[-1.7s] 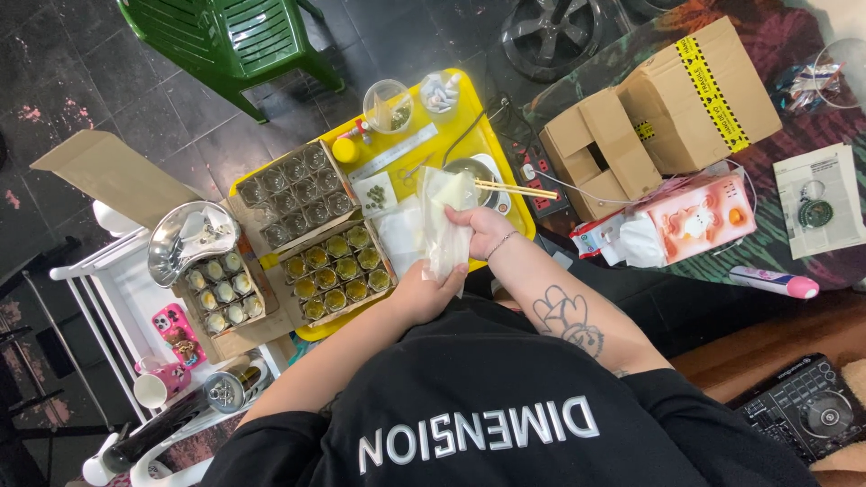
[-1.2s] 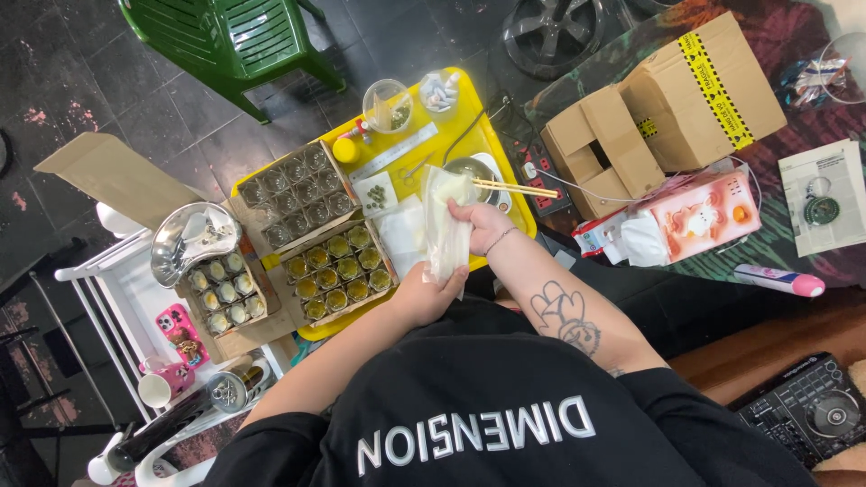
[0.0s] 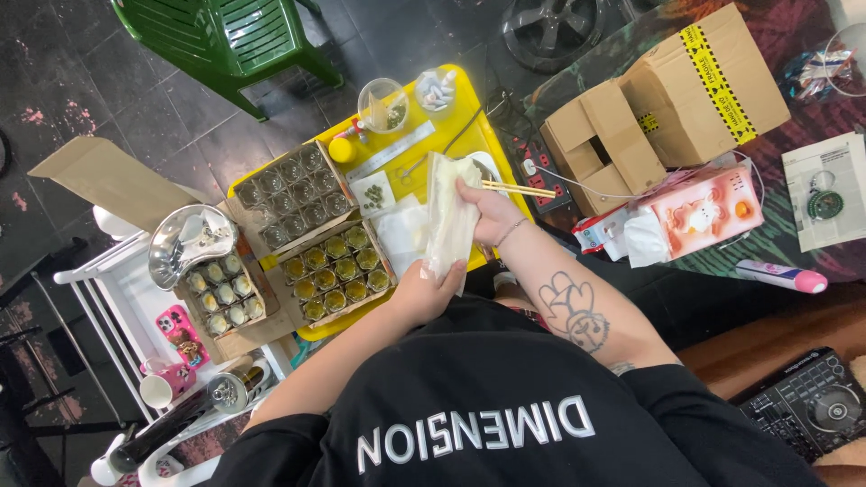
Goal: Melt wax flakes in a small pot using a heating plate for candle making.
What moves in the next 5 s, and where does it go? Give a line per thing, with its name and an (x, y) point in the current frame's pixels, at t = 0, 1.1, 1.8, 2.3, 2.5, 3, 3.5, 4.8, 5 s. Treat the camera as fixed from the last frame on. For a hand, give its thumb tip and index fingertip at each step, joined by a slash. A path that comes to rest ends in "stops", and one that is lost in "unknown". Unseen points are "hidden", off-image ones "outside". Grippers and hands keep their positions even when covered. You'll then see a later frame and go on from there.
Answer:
clear plastic bag of wax: (449, 219) (444, 232) (445, 229) (443, 232) (430, 234) (441, 230) (443, 237) (425, 209) (421, 203)
left hand: (463, 264)/(457, 272) (459, 275)/(456, 284) (462, 275)/(456, 282) (460, 270)/(459, 269) (453, 268)/(453, 257) (460, 272)/(459, 266) (461, 275)/(460, 267) (433, 222)/(440, 215) (429, 216)/(436, 220)
right hand: (460, 182)/(443, 183) (452, 197)/(438, 196) (455, 190)/(441, 189) (453, 186)/(435, 188) (449, 191)/(430, 194) (458, 186)/(442, 188) (462, 185)/(448, 186) (515, 154)/(464, 203) (515, 159)/(485, 212)

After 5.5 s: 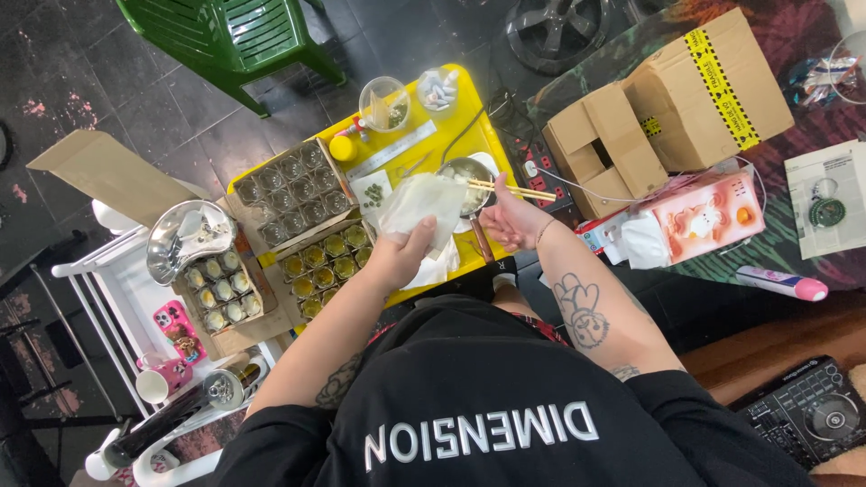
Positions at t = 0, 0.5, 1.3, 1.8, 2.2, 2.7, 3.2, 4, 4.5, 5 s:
clear plastic bag of wax: (422, 208) (425, 214) (427, 214) (428, 206) (436, 211) (453, 196) (454, 198) (444, 197) stops
left hand: (430, 220)/(439, 211) (434, 228)/(441, 234) (437, 228)/(442, 241) (438, 225)/(445, 226) (455, 247)/(458, 227) (470, 272)/(467, 241) (434, 240)/(437, 220) (433, 216)/(425, 201) (443, 248)/(420, 191) (431, 255)/(426, 189)
right hand: (503, 172)/(495, 225) (503, 169)/(496, 222) (500, 168)/(495, 221) (496, 199)/(482, 229) (476, 215)/(453, 212) (469, 218)/(459, 193) (462, 226)/(455, 204) (459, 242)/(458, 196) (464, 262)/(457, 234) (468, 230)/(450, 193)

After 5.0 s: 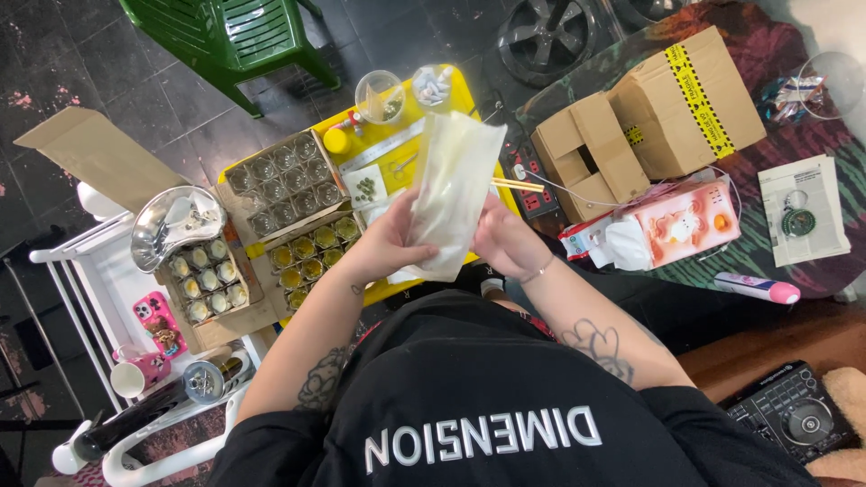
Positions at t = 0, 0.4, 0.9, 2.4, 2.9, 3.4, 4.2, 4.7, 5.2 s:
clear plastic bag of wax: (452, 193) (452, 202) (445, 231) (448, 238) (449, 239) (452, 239) (452, 240) (454, 245) (456, 246)
left hand: (434, 254)/(431, 189) (432, 246)/(426, 227) (442, 234)/(428, 231) (453, 204)/(443, 209) (450, 205)/(440, 216) (458, 199)/(443, 210) (459, 194)/(450, 200) (457, 190)/(448, 190) (464, 195)/(459, 194)
right hand: (472, 229)/(455, 194) (452, 219)/(447, 187) (444, 239)/(439, 215) (454, 211)/(450, 200) (456, 209)/(455, 196) (458, 205)/(457, 196) (461, 198)/(458, 194) stops

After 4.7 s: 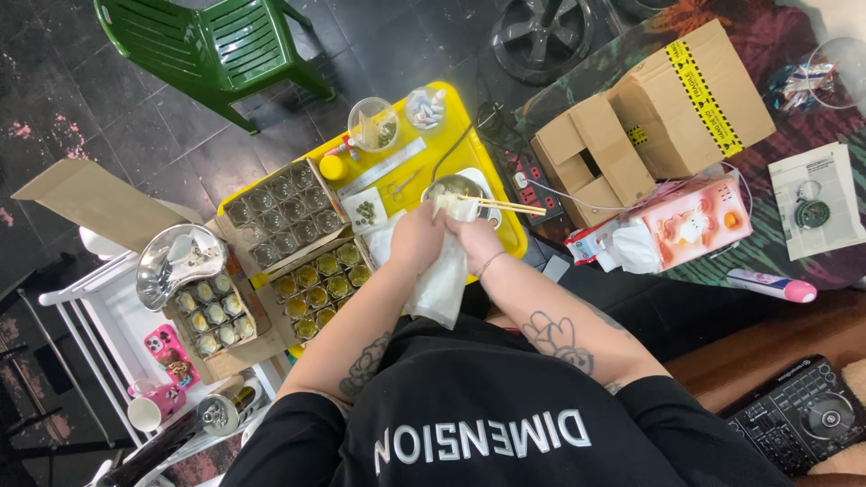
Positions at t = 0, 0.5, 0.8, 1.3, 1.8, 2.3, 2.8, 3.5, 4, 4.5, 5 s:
clear plastic bag of wax: (444, 264) (447, 264) (448, 264) (449, 266) (451, 268) (448, 262) (449, 262) (450, 255) (441, 251) (439, 234) (429, 234)
left hand: (442, 210)/(434, 209) (449, 215)/(445, 213) (449, 220)/(448, 218) (446, 228)/(452, 221) (450, 231)/(454, 225) (443, 217)/(442, 224) (442, 209)/(444, 218) (441, 254)/(452, 264) (396, 273)/(419, 274) (423, 256)/(432, 274) (429, 232)/(430, 267)
right hand: (449, 214)/(444, 212) (453, 214)/(450, 211) (455, 215)/(451, 213) (454, 215)/(450, 214) (457, 214)/(452, 216) (456, 218)/(451, 213) (451, 221)/(446, 216) (457, 216)/(451, 213) (458, 214)/(452, 208) (455, 225)/(444, 216) (456, 252)/(438, 258)

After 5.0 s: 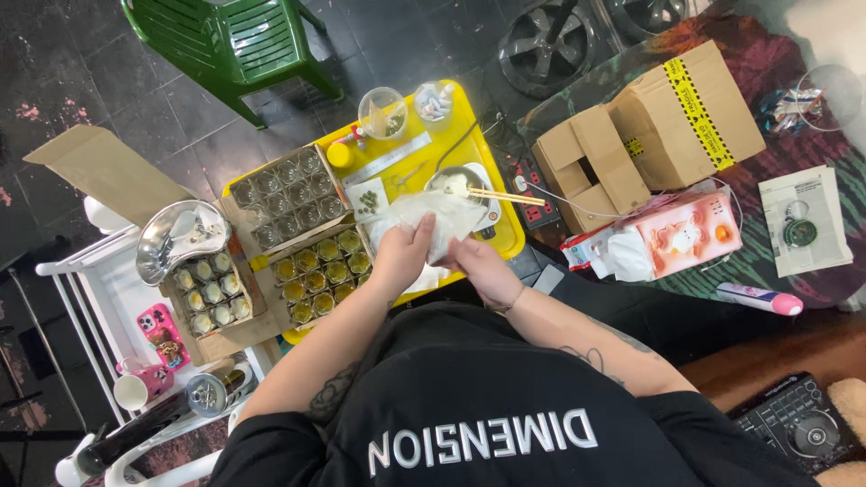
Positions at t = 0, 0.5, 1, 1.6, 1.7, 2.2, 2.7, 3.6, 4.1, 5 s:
clear plastic bag of wax: (430, 221) (438, 209) (432, 208) (447, 205) (448, 201) (443, 202) (437, 205) (426, 226) stops
left hand: (431, 217)/(429, 252) (441, 194)/(446, 217) (450, 215)/(431, 182) (455, 186)/(440, 183) (453, 179)/(439, 179) (454, 185)/(437, 170) (439, 185)/(422, 190) (447, 191)/(423, 200) (446, 198)/(421, 210) (447, 204)/(423, 215)
right hand: (455, 240)/(437, 246) (455, 234)/(455, 211) (464, 203)/(453, 192) (463, 181)/(462, 176) (461, 176)/(462, 171) (456, 174)/(454, 169) (452, 178)/(449, 173) (453, 179)/(447, 180) (455, 187)/(457, 187) (465, 195)/(464, 192)

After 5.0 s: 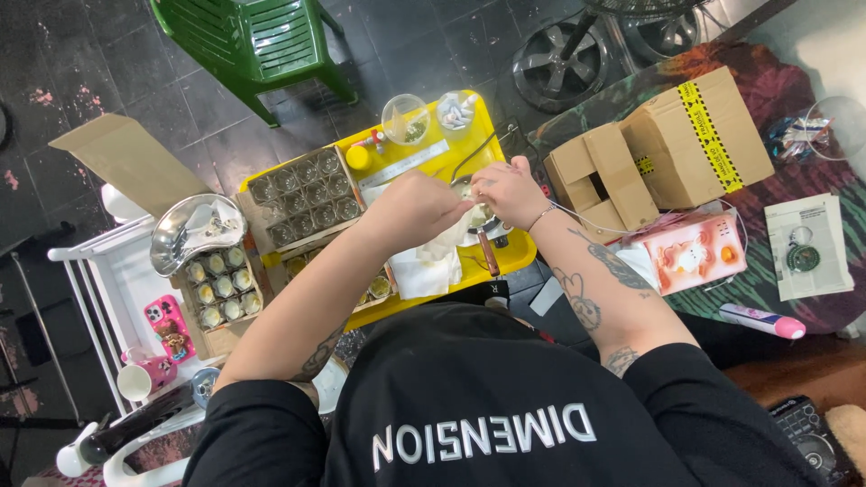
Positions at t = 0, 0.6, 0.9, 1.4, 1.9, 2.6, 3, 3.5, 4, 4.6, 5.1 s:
clear plastic bag of wax: (447, 233) (459, 221) (458, 221) (457, 218) (451, 217) (441, 223) (443, 224) (449, 222) (451, 218) (447, 216) (441, 227)
left hand: (470, 208)/(444, 217) (470, 194)/(446, 201) (469, 192)/(451, 201) (459, 189)/(442, 196) (446, 189)/(430, 201) (456, 197)/(432, 211) (456, 201)/(432, 216) (456, 196)/(435, 211) (457, 192)/(431, 209) (458, 189)/(439, 200) (463, 194)/(440, 212)
right hand: (479, 199)/(479, 196) (465, 197)/(468, 195) (464, 194)/(463, 191) (466, 204)/(467, 193) (463, 200)/(466, 190) (468, 184)/(471, 183) (472, 187)/(472, 185) (473, 200)/(469, 191) (453, 203)/(455, 194) (456, 190)/(455, 187) (458, 200)/(457, 198)

